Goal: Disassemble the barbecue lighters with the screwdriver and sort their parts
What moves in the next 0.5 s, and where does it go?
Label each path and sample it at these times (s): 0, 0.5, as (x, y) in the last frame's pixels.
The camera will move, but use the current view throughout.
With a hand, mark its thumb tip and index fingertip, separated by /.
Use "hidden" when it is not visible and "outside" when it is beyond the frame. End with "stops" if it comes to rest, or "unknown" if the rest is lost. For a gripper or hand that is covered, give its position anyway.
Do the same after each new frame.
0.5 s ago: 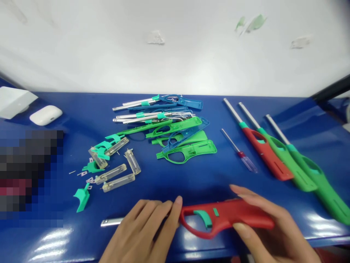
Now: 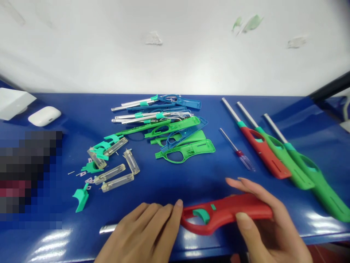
red barbecue lighter with metal barrel: (200, 218) (194, 212)
red lighter casing half: (225, 210) (213, 196)
right hand: (235, 205)/(240, 183) (220, 203)/(234, 173)

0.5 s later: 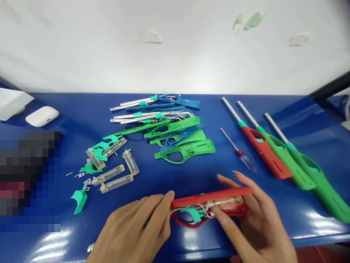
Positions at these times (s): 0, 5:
red barbecue lighter with metal barrel: (194, 214) (154, 223)
red lighter casing half: (213, 197) (153, 202)
clear lighter fuel tank: (227, 202) (166, 188)
left hand: (161, 229)/(174, 201) (85, 186)/(90, 186)
right hand: (221, 204)/(234, 174) (152, 197)/(157, 174)

